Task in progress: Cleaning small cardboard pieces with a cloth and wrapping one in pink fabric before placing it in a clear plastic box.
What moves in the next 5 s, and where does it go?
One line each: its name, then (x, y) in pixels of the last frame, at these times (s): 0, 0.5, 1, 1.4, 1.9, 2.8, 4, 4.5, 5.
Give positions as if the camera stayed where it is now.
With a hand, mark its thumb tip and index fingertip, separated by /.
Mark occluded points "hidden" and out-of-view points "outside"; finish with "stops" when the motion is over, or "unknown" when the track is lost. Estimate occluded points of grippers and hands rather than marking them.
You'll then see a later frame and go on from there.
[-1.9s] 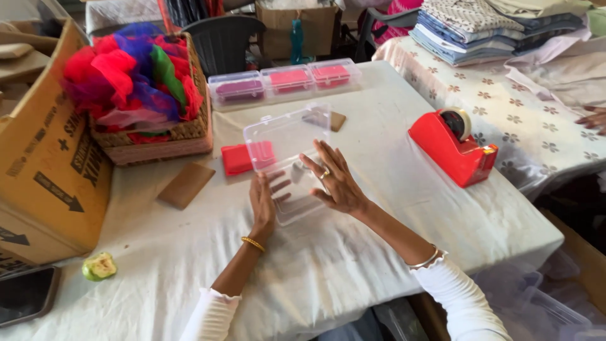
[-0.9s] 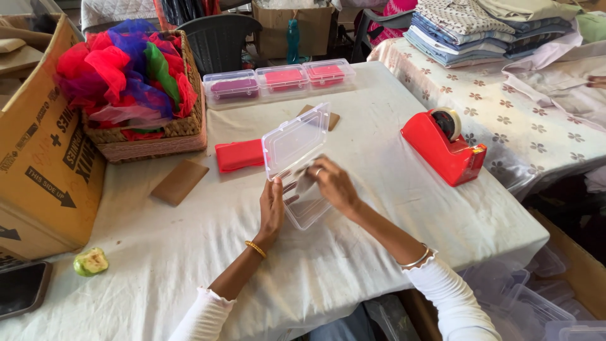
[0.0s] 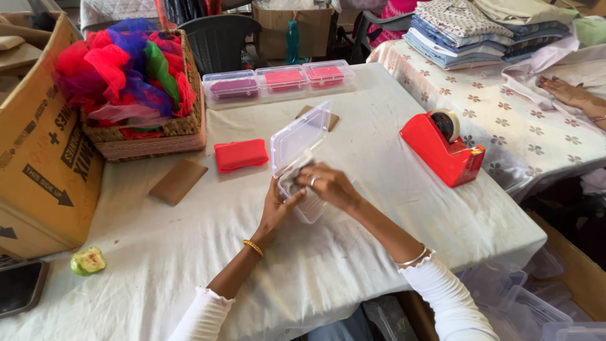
clear plastic box with hinged lid: (305, 165) (303, 160) (302, 159) (309, 158) (304, 156) (310, 157) (322, 171) stops
small white cleaning cloth: (296, 178) (294, 173) (300, 171) (323, 155) (294, 178) (307, 172) (326, 165) (329, 161) (304, 193)
left hand: (298, 190)/(288, 169) (317, 213)/(291, 169) (316, 211)/(282, 166) (320, 218)/(293, 169) (319, 218)/(273, 165) (322, 222)/(283, 165) (309, 216)/(284, 163) stops
right hand: (303, 186)/(298, 181) (304, 192)/(296, 186) (301, 185)/(300, 172) (321, 166)/(316, 157) (299, 192)/(292, 185) (302, 192)/(296, 185) (314, 200)/(313, 192) (329, 166)/(330, 161) (306, 202)/(299, 190)

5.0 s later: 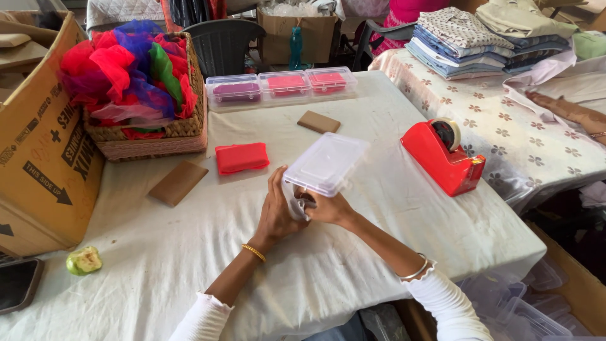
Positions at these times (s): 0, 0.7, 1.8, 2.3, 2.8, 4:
clear plastic box with hinged lid: (322, 173) (314, 170) (317, 177) (288, 156) (311, 174) (289, 167)
small white cleaning cloth: (304, 198) (302, 192) (300, 201) (293, 195) (294, 185) (312, 174)
left hand: (310, 217)/(282, 166) (315, 215)/(277, 164) (297, 191)/(283, 168) (255, 176)/(272, 166) (273, 181)/(287, 174) (259, 179)/(283, 175)
right hand: (306, 207)/(299, 195) (310, 203)/(303, 192) (309, 211)/(314, 211) (305, 204)/(300, 201) (297, 206)/(289, 201) (328, 178)/(322, 179)

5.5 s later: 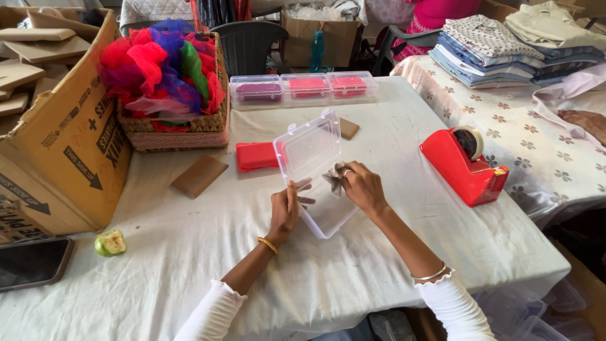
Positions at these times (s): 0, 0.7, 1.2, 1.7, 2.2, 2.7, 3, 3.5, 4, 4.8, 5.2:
clear plastic box with hinged lid: (315, 174) (318, 174) (320, 171) (313, 168) (313, 173) (314, 170) (313, 171) (296, 162) (302, 165) (314, 168) (318, 173)
small white cleaning cloth: (335, 179) (334, 177) (306, 188) (311, 171) (308, 186) (305, 182) (309, 174) (323, 186) (312, 181) (309, 186) (325, 176)
left hand: (291, 180)/(308, 182) (289, 179)/(303, 181) (294, 178)/(301, 182) (300, 179)/(299, 172) (286, 177)/(298, 180) (285, 178)/(296, 179) (282, 175)/(297, 181) (270, 172)/(289, 172) (274, 173)/(289, 173) (283, 175)/(294, 175) (286, 176)/(300, 175)
right hand: (338, 178)/(336, 175) (336, 179)/(336, 175) (307, 196)/(305, 192) (319, 174)/(318, 170) (312, 188)/(309, 186) (304, 199)/(301, 191) (315, 180)/(311, 176) (331, 170)/(327, 160) (322, 196)/(310, 180) (308, 191)/(309, 178) (326, 177)/(323, 171)

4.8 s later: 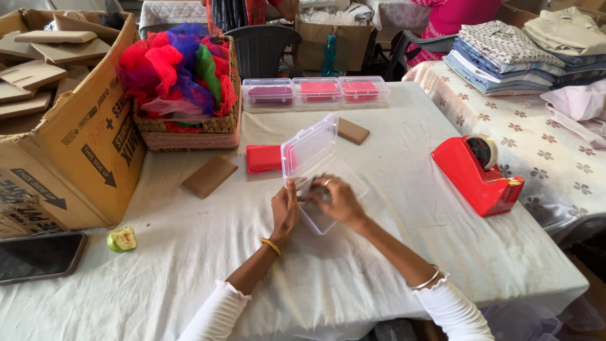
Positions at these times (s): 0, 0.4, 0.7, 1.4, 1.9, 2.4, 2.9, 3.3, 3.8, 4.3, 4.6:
clear plastic box with hinged lid: (320, 173) (323, 179) (327, 177) (327, 175) (329, 176) (328, 180) (326, 179) (328, 177) (328, 177) (316, 167) (335, 176)
small white cleaning cloth: (314, 191) (331, 181) (312, 190) (307, 196) (315, 190) (334, 180) (337, 179) (307, 197) (312, 196) (315, 206) (318, 196)
left hand: (288, 180)/(300, 179) (291, 180)/(306, 179) (299, 182)/(308, 179) (299, 182)/(307, 181) (295, 180)/(307, 179) (296, 181)/(308, 179) (295, 181)/(308, 178) (293, 181)/(306, 180) (301, 184)/(308, 180) (283, 180)/(296, 174) (311, 188)/(310, 175)
right hand: (313, 196)/(314, 183) (332, 183)/(329, 177) (317, 194)/(316, 187) (309, 207)/(304, 197) (320, 193)/(316, 184) (336, 183)/(332, 174) (344, 180)/(338, 171) (311, 203)/(307, 196) (315, 197)/(309, 191) (325, 216)/(315, 214) (313, 194)/(315, 187)

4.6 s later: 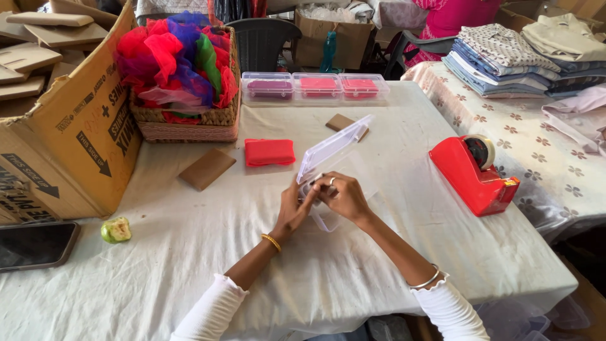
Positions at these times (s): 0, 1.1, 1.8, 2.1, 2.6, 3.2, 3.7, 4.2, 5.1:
clear plastic box with hinged lid: (336, 171) (317, 165) (316, 165) (316, 166) (323, 172) (329, 179) (330, 181) (336, 186) (331, 185)
small white cleaning cloth: (319, 190) (319, 199) (315, 202) (326, 193) (330, 177) (335, 170) (333, 173) (318, 195) (342, 198)
left hand: (312, 182)/(311, 169) (282, 171)/(295, 167) (281, 171)/(294, 166) (283, 171)/(295, 167) (292, 173)/(300, 166) (300, 177)/(307, 171) (297, 177)/(311, 172) (311, 183)/(316, 176) (296, 179)/(306, 172)
right hand: (314, 189)/(316, 182) (327, 203)/(320, 204) (313, 207)/(319, 208) (318, 193)/(327, 194) (327, 188)/(328, 174) (333, 179)/(329, 172) (339, 176)/(331, 175) (322, 200)/(318, 199) (344, 201)/(350, 196)

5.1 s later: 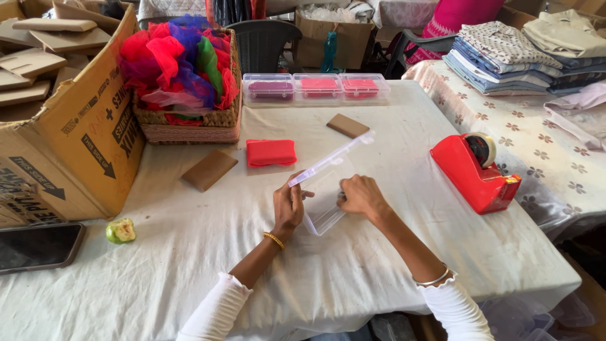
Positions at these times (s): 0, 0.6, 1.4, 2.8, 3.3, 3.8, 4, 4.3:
clear plastic box with hinged lid: (330, 184) (330, 177) (324, 174) (341, 178) (343, 178) (341, 176) (343, 175) (342, 180)
small white cleaning cloth: (342, 197) (349, 177) (348, 170) (337, 170) (320, 184) (317, 185) (319, 183) (352, 166)
left hand: (296, 179)/(306, 172) (296, 178)/(303, 169) (291, 173)/(295, 164) (323, 207)/(318, 172) stops
right hand: (344, 200)/(350, 195) (342, 183)/(347, 175) (342, 172)/(351, 169) (346, 174)/(339, 170) (325, 195)/(317, 183) (325, 193)/(318, 189) (327, 188)/(320, 181) (356, 168)/(347, 160)

